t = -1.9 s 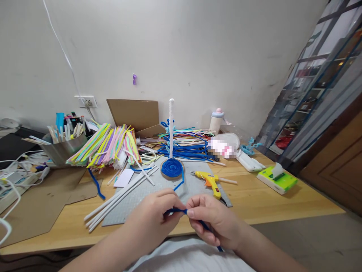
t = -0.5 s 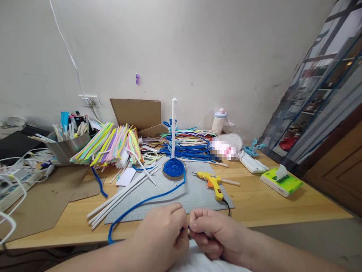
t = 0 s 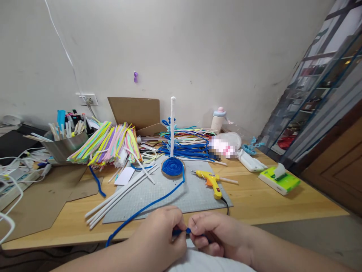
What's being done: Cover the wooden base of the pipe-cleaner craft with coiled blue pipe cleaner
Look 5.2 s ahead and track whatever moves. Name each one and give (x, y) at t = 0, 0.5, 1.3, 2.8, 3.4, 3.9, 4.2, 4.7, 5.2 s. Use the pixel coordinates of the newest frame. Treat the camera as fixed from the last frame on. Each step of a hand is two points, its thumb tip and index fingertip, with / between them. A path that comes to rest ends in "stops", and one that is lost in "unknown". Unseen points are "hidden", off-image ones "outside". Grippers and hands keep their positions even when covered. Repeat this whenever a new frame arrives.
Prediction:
long blue pipe cleaner strand: (127, 221) (135, 217) (120, 218) (69, 208) (76, 170) (83, 161) (82, 161) (76, 159) (80, 174)
blue pipe cleaner: hidden hidden hidden hidden hidden hidden (194, 134) (199, 117) (197, 208)
left hand: (178, 235)/(181, 236) (181, 227)/(181, 227) (184, 225)/(183, 226) (160, 200)/(169, 179) (165, 181)/(172, 180) (159, 181)/(168, 176) (158, 182)/(169, 176) (159, 176)/(167, 173) (177, 193)/(182, 198)
right hand: (197, 233)/(195, 232) (192, 233)/(198, 239) (192, 219)/(198, 227) (192, 199)/(187, 202) (192, 152)/(191, 156) (177, 155)/(178, 154) (181, 141)/(181, 140) (205, 123)/(206, 128) (203, 212)/(207, 222)

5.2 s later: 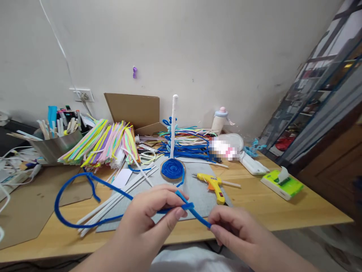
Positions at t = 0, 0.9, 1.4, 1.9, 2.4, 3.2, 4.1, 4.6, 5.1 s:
long blue pipe cleaner strand: (63, 187) (82, 243) (80, 243) (79, 243) (81, 242) (79, 241) (77, 242) (74, 244) (75, 245)
blue pipe cleaner: (203, 221) (219, 239) (202, 209) (202, 211) (213, 243) (220, 251) (209, 241) (212, 242) (214, 243)
left hand: (182, 207)/(188, 214) (193, 203)/(192, 204) (194, 203)/(186, 200) (195, 206)/(190, 207) (187, 211)/(194, 217) (182, 221)/(198, 220) (182, 219)/(183, 226) (177, 223)/(182, 231) (182, 222)/(187, 231)
right hand: (209, 226)/(213, 237) (198, 195)/(195, 200) (192, 205)/(190, 209) (193, 200)/(194, 212) (193, 199)/(199, 211) (189, 221)/(191, 221) (190, 217)/(190, 226) (190, 235)/(201, 242) (196, 226)/(205, 228)

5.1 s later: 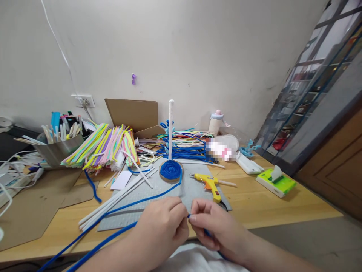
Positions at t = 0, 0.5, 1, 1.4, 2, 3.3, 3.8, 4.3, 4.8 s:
long blue pipe cleaner strand: (82, 235) (83, 233) (78, 233) (83, 225) (77, 228) (114, 190) (103, 153) (100, 150) (95, 155)
blue pipe cleaner: (207, 233) (204, 232) (225, 193) (212, 231) (217, 191) (179, 189) (168, 172) (160, 178) (156, 181)
left hand: (179, 216)/(183, 223) (178, 215)/(182, 222) (180, 229)/(180, 232) (177, 208)/(177, 218) (170, 218)/(172, 221) unknown
right hand: (191, 218)/(199, 221) (191, 221)/(194, 224) (193, 227)/(200, 239) (187, 205)/(192, 210) (188, 218)/(186, 226) (196, 193)/(192, 193) (171, 175)/(163, 174) (184, 159)/(183, 162) (180, 155)/(181, 153)

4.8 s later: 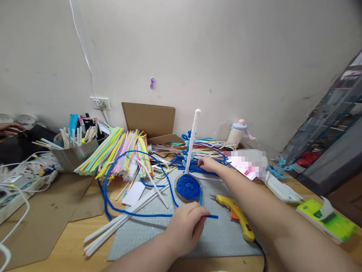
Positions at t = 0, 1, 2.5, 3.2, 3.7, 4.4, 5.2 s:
long blue pipe cleaner strand: (110, 168) (109, 170) (116, 173) (115, 173) (115, 172) (112, 172) (109, 173)
blue pipe cleaner: (176, 205) (177, 207) (177, 196) (176, 196) (170, 205) stops
blue pipe cleaner: hidden (213, 152) (239, 270) (236, 270) (235, 271) outside outside
left hand: (203, 219)/(210, 218) (205, 224)/(213, 222) (208, 210)/(199, 207) (204, 210)/(199, 209) (198, 219)/(208, 217) (200, 224)/(208, 222) (205, 229)/(209, 229)
right hand: (197, 168)/(197, 166) (203, 162)/(201, 162) (206, 211)/(203, 210) (204, 208)/(203, 210) (207, 209)/(208, 216) (207, 220)/(213, 224) (210, 226)/(215, 234)

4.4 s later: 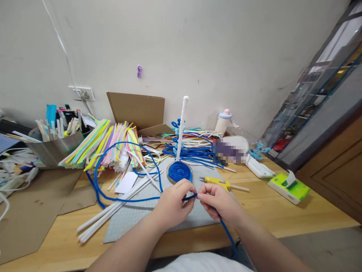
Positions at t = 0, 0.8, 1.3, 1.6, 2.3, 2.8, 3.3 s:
blue pipe cleaner: (226, 230) (228, 236) (230, 240) (231, 242) (232, 244) (234, 246) (228, 246)
left hand: (190, 200)/(197, 196) (194, 203)/(198, 202) (192, 205)/(197, 206) (195, 206)/(197, 208) (196, 204)/(202, 205) (195, 209)/(198, 210) (196, 209)/(198, 210)
right hand: (196, 194)/(201, 198) (198, 199)/(203, 206) (198, 210)/(207, 216) (201, 206)/(208, 214) (202, 207)/(213, 213) (201, 209)/(213, 217) (201, 206)/(206, 214)

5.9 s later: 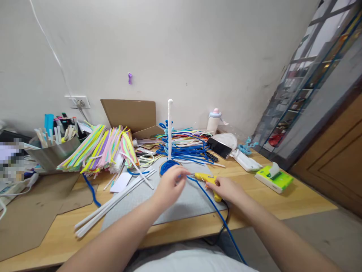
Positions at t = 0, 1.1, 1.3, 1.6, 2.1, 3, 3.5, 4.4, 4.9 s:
long blue pipe cleaner strand: (218, 212) (211, 203) (210, 206) (211, 208) (215, 205) (240, 205) (226, 216) stops
yellow hot glue gun: (210, 181) (213, 163) (219, 162) (216, 175) (204, 185) (199, 197) (203, 174) (197, 172) (195, 169)
craft stand with round blue-coiled base and white post: (169, 167) (170, 167) (170, 169) (170, 169) (170, 169) (170, 169) (170, 169) (174, 171) (175, 172)
left hand: (185, 177)/(192, 177) (179, 180)/(182, 171) (185, 187)/(192, 178) (194, 192)/(201, 184) (189, 193)/(198, 186) (207, 230)/(208, 221) (203, 207)/(207, 205) (175, 164)/(169, 155) (174, 165)/(168, 156)
right hand: (206, 183)/(215, 190) (205, 167)/(206, 172) (213, 164)/(211, 168) (212, 176)/(209, 177) (205, 184)/(210, 192) (216, 178)/(212, 178) (209, 201)/(199, 193) (191, 178)/(195, 182) (190, 174)/(193, 178)

